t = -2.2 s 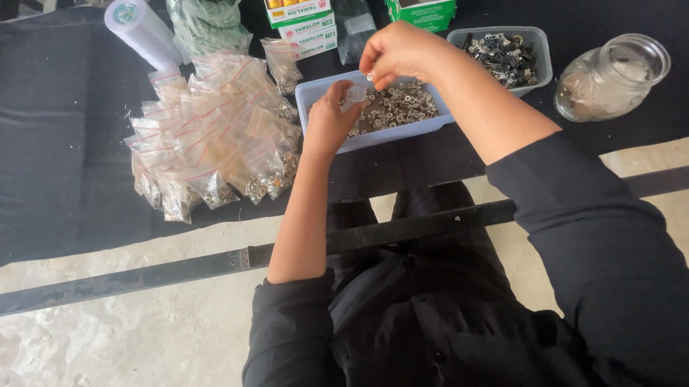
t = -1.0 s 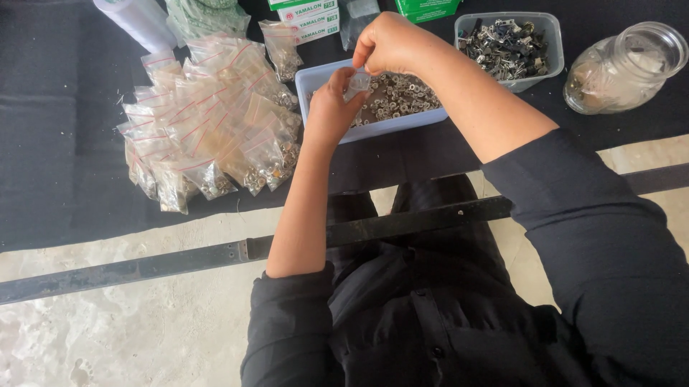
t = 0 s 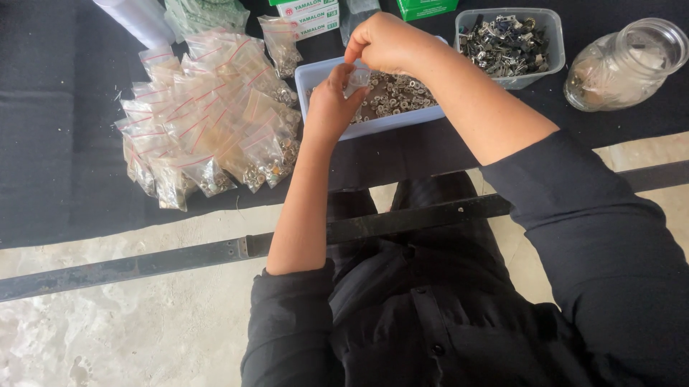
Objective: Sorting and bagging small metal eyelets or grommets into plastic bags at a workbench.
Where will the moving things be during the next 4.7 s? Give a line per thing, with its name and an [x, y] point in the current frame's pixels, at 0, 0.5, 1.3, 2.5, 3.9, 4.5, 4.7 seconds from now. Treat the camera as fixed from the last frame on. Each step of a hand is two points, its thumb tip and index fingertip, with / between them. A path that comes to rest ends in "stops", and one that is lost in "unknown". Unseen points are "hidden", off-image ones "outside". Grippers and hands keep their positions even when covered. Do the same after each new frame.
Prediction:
small clear zip bag: [356, 81] [356, 81] [360, 100] [392, 192] [280, 55] [273, 54] hidden
left hand: [366, 91]/[352, 69] [366, 90]/[352, 69] [333, 80]/[353, 65] [391, 191]/[391, 198] [285, 55]/[284, 45] [269, 68]/[254, 46] [268, 58]/[239, 32]
right hand: [378, 56]/[348, 65] [369, 52]/[339, 57] [391, 76]/[382, 67] [411, 181]/[411, 167] [445, 178]/[438, 169] stops

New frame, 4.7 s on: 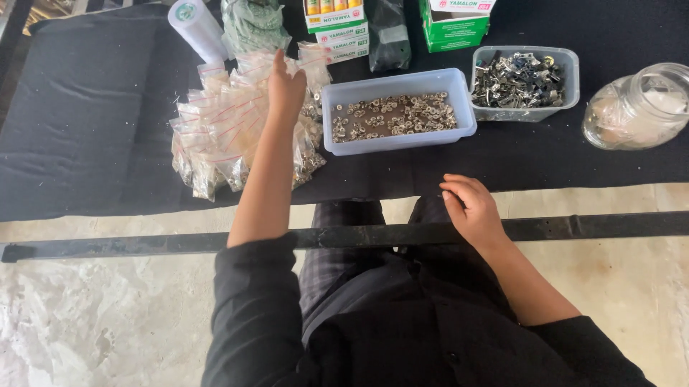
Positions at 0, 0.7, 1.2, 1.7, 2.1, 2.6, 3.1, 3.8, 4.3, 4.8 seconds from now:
small clear zip bag: hidden hidden hidden hidden hidden [679, 80] [453, 173] [431, 200] [414, 219] [420, 237]
left hand: [299, 73]/[278, 50] [412, 236]/[405, 194] [414, 232]/[407, 199] [413, 230]/[405, 200] [414, 229]/[404, 201] [413, 230]/[405, 202] [423, 223]/[417, 178] [426, 212]/[431, 196] [423, 215]/[418, 211] [425, 236]/[426, 230]
right hand: [447, 194]/[443, 185] [442, 199]/[437, 196] outside [645, 125]/[638, 125] [616, 131]/[641, 124] outside [479, 176]/[480, 169] [445, 189]/[443, 201] [438, 212]/[435, 199] [430, 245]/[425, 234]

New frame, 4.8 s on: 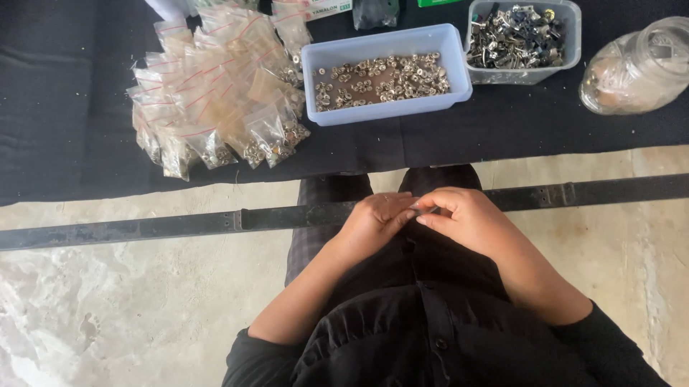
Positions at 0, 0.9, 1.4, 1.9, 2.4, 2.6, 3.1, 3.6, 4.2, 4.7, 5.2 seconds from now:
small clear zip bag: [415, 213] [417, 228] [413, 237] [411, 240] [397, 243] [394, 245] [375, 214] [366, 211] stops
left hand: [420, 212]/[421, 206] [418, 223]/[431, 210] [425, 253]/[442, 227] [419, 258]/[437, 226] [410, 265]/[426, 239] [407, 264]/[424, 240] [380, 217]/[396, 195] [362, 204]/[381, 184] stops
right hand: [424, 221]/[419, 210] [422, 236]/[410, 235] [413, 247]/[418, 258] [422, 255]/[404, 249] [421, 266]/[403, 249] [421, 269]/[399, 240] [433, 180]/[413, 167] [392, 92]/[393, 97] [384, 94]/[414, 109] [386, 96]/[418, 110] [391, 92]/[423, 98]

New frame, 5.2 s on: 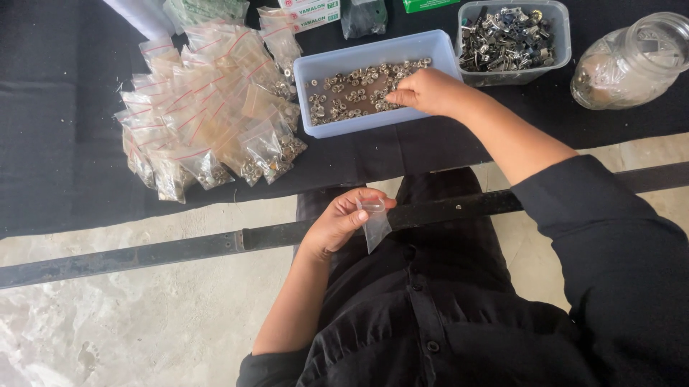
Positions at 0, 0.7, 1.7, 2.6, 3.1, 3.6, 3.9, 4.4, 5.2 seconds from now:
small clear zip bag: [375, 225] [337, 114] [354, 81] [363, 80] [362, 75] stops
handful of metal eyelets: hidden [414, 59] [412, 64] [411, 66] [393, 53] [378, 48] [371, 48] [373, 44] hidden
left hand: [368, 214]/[382, 196] [320, 103]/[325, 83] [359, 66]/[348, 52] [380, 92]/[360, 54] [377, 83]/[362, 56] stops
right hand: [386, 101]/[418, 104] [417, 42]/[414, 44] [421, 26]/[416, 51] [412, 60]/[409, 51] [385, 47]/[376, 42] [377, 58]/[363, 54] [375, 60]/[358, 58] [376, 56]/[359, 54] [371, 59]/[358, 56]

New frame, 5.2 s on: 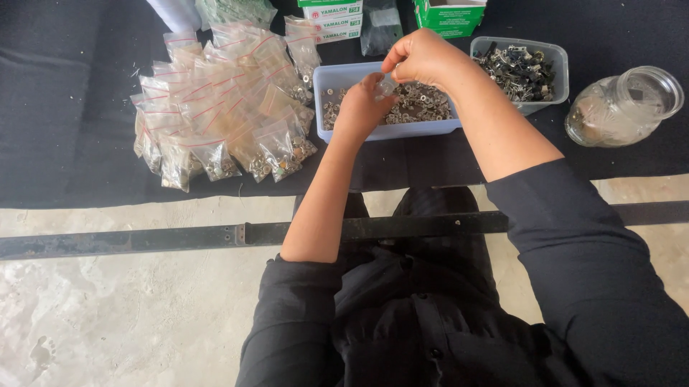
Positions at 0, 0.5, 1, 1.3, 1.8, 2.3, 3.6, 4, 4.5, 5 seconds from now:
pinch of metal eyelets: hidden hidden hidden hidden hidden hidden [425, 91] [409, 72] [395, 71] [400, 68]
right hand: [397, 77]/[384, 72] [396, 80]/[385, 74] [396, 79]/[383, 74] [396, 78]/[382, 73] [393, 67]/[377, 70] [410, 71]/[399, 71] [427, 91]/[424, 85] [410, 70]/[407, 64] [399, 71]/[392, 64] [403, 70]/[399, 64]

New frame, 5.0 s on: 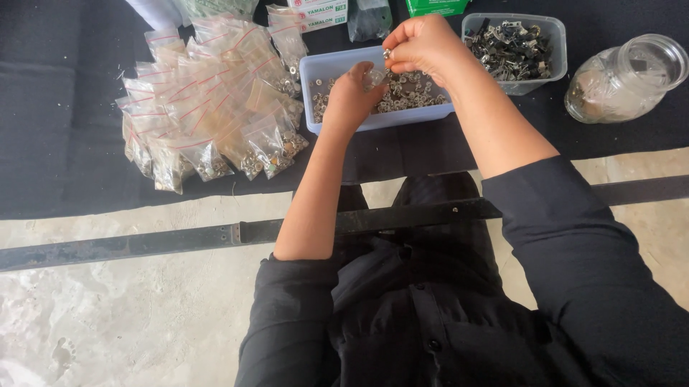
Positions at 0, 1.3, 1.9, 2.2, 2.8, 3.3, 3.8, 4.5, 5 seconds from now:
small clear zip bag: [376, 78] [416, 165] [418, 187] [415, 190] [404, 190] [395, 207] [266, 112] [419, 218] [316, 170]
left hand: [386, 86]/[371, 64] [420, 178]/[430, 130] [438, 213]/[448, 201] [439, 216]/[451, 207] [421, 195]/[424, 170] [394, 197]/[403, 189] [254, 110]/[271, 97] [424, 225]/[425, 214] [314, 159]/[313, 158]
right hand: [391, 56]/[386, 50] [429, 139]/[431, 140] [418, 167]/[426, 169] [412, 170]/[426, 171] [413, 181]/[424, 178] [408, 188]/[414, 184] [445, 190]/[441, 186] [412, 222]/[419, 210] [452, 186]/[463, 164]

